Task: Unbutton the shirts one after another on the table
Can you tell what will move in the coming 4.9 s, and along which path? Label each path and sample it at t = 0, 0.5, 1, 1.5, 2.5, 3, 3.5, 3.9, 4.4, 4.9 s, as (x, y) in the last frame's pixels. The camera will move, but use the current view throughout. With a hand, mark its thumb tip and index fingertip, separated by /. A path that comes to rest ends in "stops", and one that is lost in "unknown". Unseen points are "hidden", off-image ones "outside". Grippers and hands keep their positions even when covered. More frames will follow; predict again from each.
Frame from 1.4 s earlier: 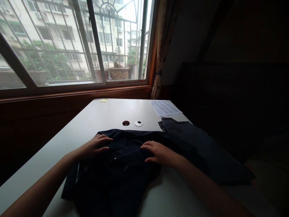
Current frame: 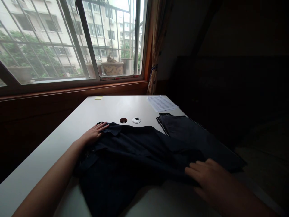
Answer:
navy blue collared shirt: (138, 158) (141, 160) (135, 164) (135, 161) (135, 161) (132, 163) (126, 164) (126, 169) stops
left hand: (104, 133)/(109, 126) (102, 131)/(105, 129) (98, 128)/(99, 129) (97, 126)/(99, 122) (92, 149)/(97, 148) (92, 150)/(94, 152) (94, 151)/(94, 152) (99, 150)/(99, 152) (101, 151)/(102, 152) (101, 152)/(102, 154)
right hand: (200, 186)/(189, 182) (196, 204)/(184, 188) (139, 160)/(136, 161) (117, 144)/(112, 141) (124, 132)/(125, 119) (125, 133)/(120, 127) (105, 148)/(103, 145) (101, 156)/(102, 153) (103, 154)/(103, 153) (104, 152)/(103, 153)

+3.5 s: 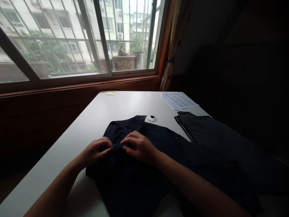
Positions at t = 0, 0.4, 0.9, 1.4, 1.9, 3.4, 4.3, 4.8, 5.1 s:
navy blue collared shirt: (148, 169) (146, 173) (147, 174) (147, 174) (147, 174) stops
left hand: (111, 150)/(111, 151) (117, 150)/(116, 151) (119, 150)/(119, 152) (119, 152)/(119, 153) (118, 152)/(119, 154) (118, 149)/(117, 152) (119, 151)/(119, 154) (118, 148)/(118, 150) (117, 145)/(116, 147)
right hand: (125, 149)/(121, 145) (119, 156)/(119, 152) (121, 154)/(120, 152) (121, 152)/(120, 152) (121, 152)/(121, 152) (120, 154)/(121, 151) (120, 155)/(120, 152) (119, 154)/(122, 151) (120, 153)/(121, 149)

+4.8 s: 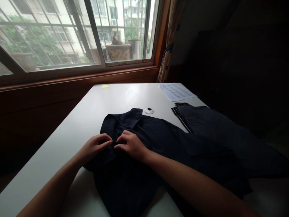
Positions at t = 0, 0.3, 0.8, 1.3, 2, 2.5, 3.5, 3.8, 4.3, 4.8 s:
left hand: (112, 141)/(113, 144) (111, 139)/(111, 141) (109, 136)/(108, 137) (108, 137)/(109, 138) (106, 135)/(106, 137) (106, 134)/(106, 135) (114, 146)/(116, 142) (115, 145)/(115, 142) stops
right hand: (114, 148)/(117, 145) (115, 147)/(116, 142) (120, 139)/(117, 138) (121, 138)/(118, 137) (120, 139)/(119, 139) (118, 141)/(117, 142) (118, 141)/(118, 143) (119, 142)/(118, 143) stops

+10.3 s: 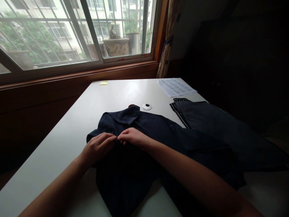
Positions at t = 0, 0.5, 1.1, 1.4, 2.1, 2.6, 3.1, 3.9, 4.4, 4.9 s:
left hand: (113, 143)/(117, 139) (111, 143)/(115, 140) (111, 143)/(114, 142) (111, 143)/(114, 142) (112, 144)/(114, 142) (111, 144)/(114, 142) (111, 143)/(114, 142) (111, 145)/(113, 144) (112, 146)/(110, 149) (112, 145)/(111, 145)
right hand: (118, 139)/(119, 142) (117, 141)/(116, 139) (118, 143)/(115, 143) stops

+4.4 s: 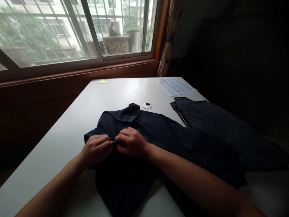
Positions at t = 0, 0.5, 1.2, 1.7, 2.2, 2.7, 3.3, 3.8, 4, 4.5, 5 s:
navy blue collared shirt: (143, 163) (143, 163) (143, 162) (143, 160) (142, 157) (143, 156) (142, 157) (143, 159) (144, 159) stops
left hand: (112, 145)/(110, 149) (112, 144)/(112, 144) (112, 143)/(111, 145) (110, 141)/(111, 142) (111, 143)/(112, 143) (110, 143)/(112, 144) (105, 143)/(113, 142) (111, 150)/(119, 150) (114, 150)/(120, 147) (124, 138)/(121, 143) (131, 133)/(127, 137)
right hand: (118, 144)/(117, 143) (119, 142)/(117, 142) (118, 142)/(116, 140) (119, 138)/(116, 135) (125, 126)/(123, 123) (128, 120)/(129, 118) (126, 128)/(131, 129) (128, 134)/(129, 135) (125, 136)/(129, 137) (129, 132)/(128, 133) (131, 128)/(131, 128)

